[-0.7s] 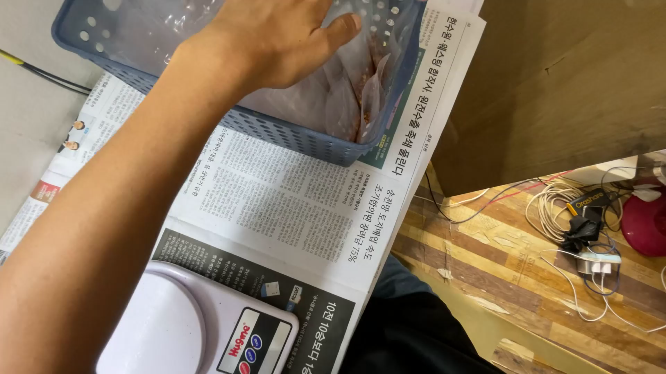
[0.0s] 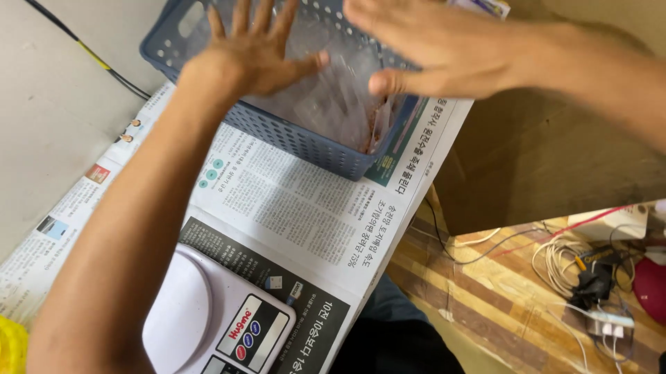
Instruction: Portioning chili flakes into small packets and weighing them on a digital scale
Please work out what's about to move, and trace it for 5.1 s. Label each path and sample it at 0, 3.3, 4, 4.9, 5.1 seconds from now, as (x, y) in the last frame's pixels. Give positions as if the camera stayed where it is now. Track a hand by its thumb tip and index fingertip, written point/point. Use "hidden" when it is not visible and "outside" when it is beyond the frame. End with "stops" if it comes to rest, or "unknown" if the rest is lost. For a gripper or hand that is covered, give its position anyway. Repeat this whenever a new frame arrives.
small clear plastic packet: hidden outside (116, 352) (116, 347) (92, 361)
right hand: (376, 85)/(348, 6) outside (69, 339)/(90, 329) (107, 327)/(142, 320) (92, 337)/(97, 323)

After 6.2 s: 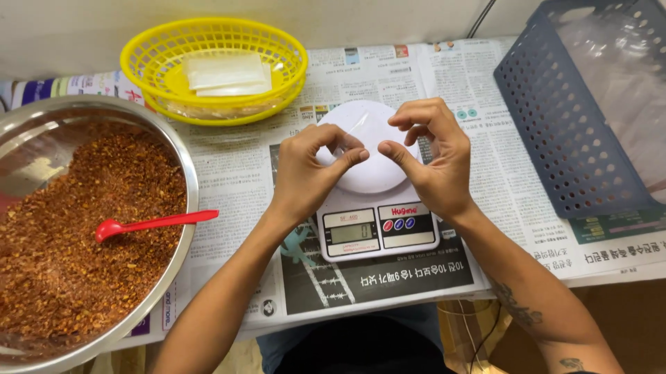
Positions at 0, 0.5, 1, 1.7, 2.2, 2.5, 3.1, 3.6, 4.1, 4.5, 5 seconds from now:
small clear plastic packet: (366, 133) (368, 144) (366, 158) (366, 168) (357, 166) (321, 191) (90, 215) outside outside outside outside
red plastic spoon: (156, 222) (156, 222) (156, 222) (156, 222) (156, 222) (156, 222) (156, 222) (92, 160) (60, 193) (94, 235) (55, 123)
left hand: (368, 147)/(359, 145) (368, 149)/(364, 136) (354, 145)/(360, 138) (348, 161)/(358, 146) (342, 148)/(336, 153) (328, 180)/(308, 172) (87, 232)/(93, 219) outside outside outside outside
right hand: (376, 135)/(393, 117) (373, 142)/(378, 135) (358, 160)/(352, 153) (342, 201)/(338, 164) (340, 212)/(348, 178) (318, 202)/(323, 195) (107, 262)/(102, 246) (111, 150)/(120, 145) (56, 189)/(37, 207) (84, 224)/(82, 228) (51, 126)/(59, 114)

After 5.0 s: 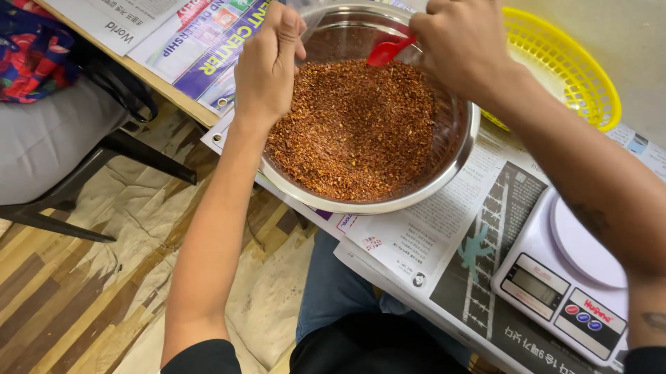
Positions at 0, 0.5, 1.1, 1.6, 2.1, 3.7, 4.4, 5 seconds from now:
small clear plastic packet: (308, 23) (295, 31) (316, 22) (326, 39) (329, 52) (322, 47) (326, 51) (331, 60)
red plastic spoon: (408, 42) (365, 88) (393, 39) (365, 101) (389, 97) (396, 58) (415, 19) (416, 82)
left hand: (294, 23)/(307, 34) (282, 16)/(300, 31) (307, 31)/(313, 45) (338, 51)/(320, 55) (339, 78)/(324, 53) (330, 69)/(323, 59) (337, 87)/(322, 68) (331, 90)/(329, 69)
right hand: (403, 42)/(413, 37) (358, 97)/(351, 106) (395, 30)/(403, 33) (366, 90)/(369, 103) (385, 95)/(384, 97) (392, 55)/(398, 55) (424, 34)/(422, 37) unknown

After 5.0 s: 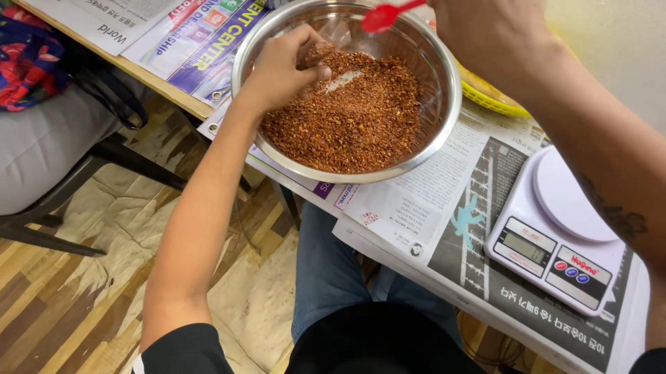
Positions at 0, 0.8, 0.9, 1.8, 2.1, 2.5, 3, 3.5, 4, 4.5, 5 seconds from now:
small clear plastic packet: (325, 44) (485, 30) (574, 44) (640, 175) (658, 167) (652, 174) (626, 183) (637, 185) (637, 180) (649, 183) (643, 188)
red plastic spoon: (403, 58) (406, 126) stops
left hand: (326, 73)/(323, 53) (469, 100)/(454, 41) (489, 96)/(508, 47) (631, 190)/(629, 174) (633, 183)/(630, 159) (626, 190)/(637, 168) (604, 197)/(615, 175) (613, 196)/(625, 178) (618, 199)/(615, 181) (619, 198)/(631, 184) (630, 180)/(633, 176)

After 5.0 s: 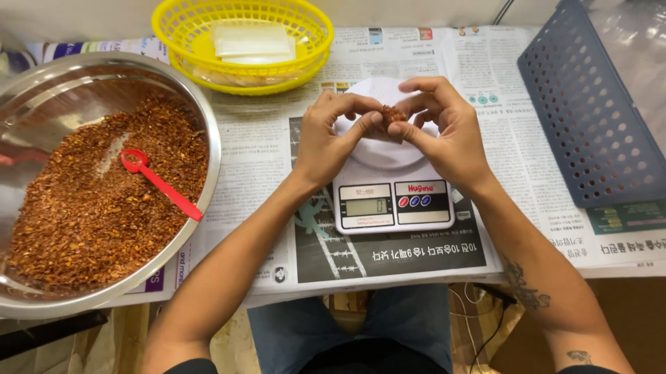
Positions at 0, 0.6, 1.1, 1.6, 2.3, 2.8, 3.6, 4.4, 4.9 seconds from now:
small clear plastic packet: (389, 118) (391, 130) (384, 131) (384, 131) (384, 131) (384, 131) (329, 142) outside outside
red plastic spoon: (161, 185) (161, 185) (161, 185) (161, 185) (161, 185) (161, 185) (161, 185) (140, 165) (164, 83)
left hand: (381, 114)/(382, 107) (377, 117)/(373, 118) (365, 111)/(360, 99) (341, 94)/(354, 98) (348, 97)/(348, 91) (356, 107)/(350, 107) (348, 163)/(335, 103) (13, 165)/outside (34, 176)/outside
right hand: (386, 124)/(398, 96) (402, 107)/(407, 112) (398, 111)/(409, 115) (433, 85)/(423, 99) (434, 90)/(430, 124) (422, 98)/(416, 112) (350, 135)/(352, 125) (149, 167)/(142, 160) (177, 59)/(182, 76)

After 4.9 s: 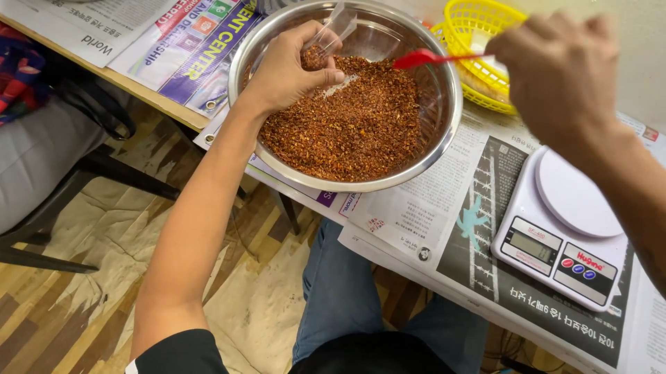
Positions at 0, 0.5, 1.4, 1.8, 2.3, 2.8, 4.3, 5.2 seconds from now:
small clear plastic packet: (325, 44) (332, 58) (338, 62) (305, 51) (358, 53) (596, 116) (617, 183) (631, 185)
red plastic spoon: (450, 58) (436, 54) (410, 47) (442, 50) (399, 130) stops
left hand: (346, 77)/(338, 49) (355, 93)/(350, 73) (362, 100)/(339, 77) (324, 78)/(319, 52) (371, 33)/(380, 37) (572, 143)/(588, 91) (617, 193)/(625, 174) (634, 185)/(626, 184)

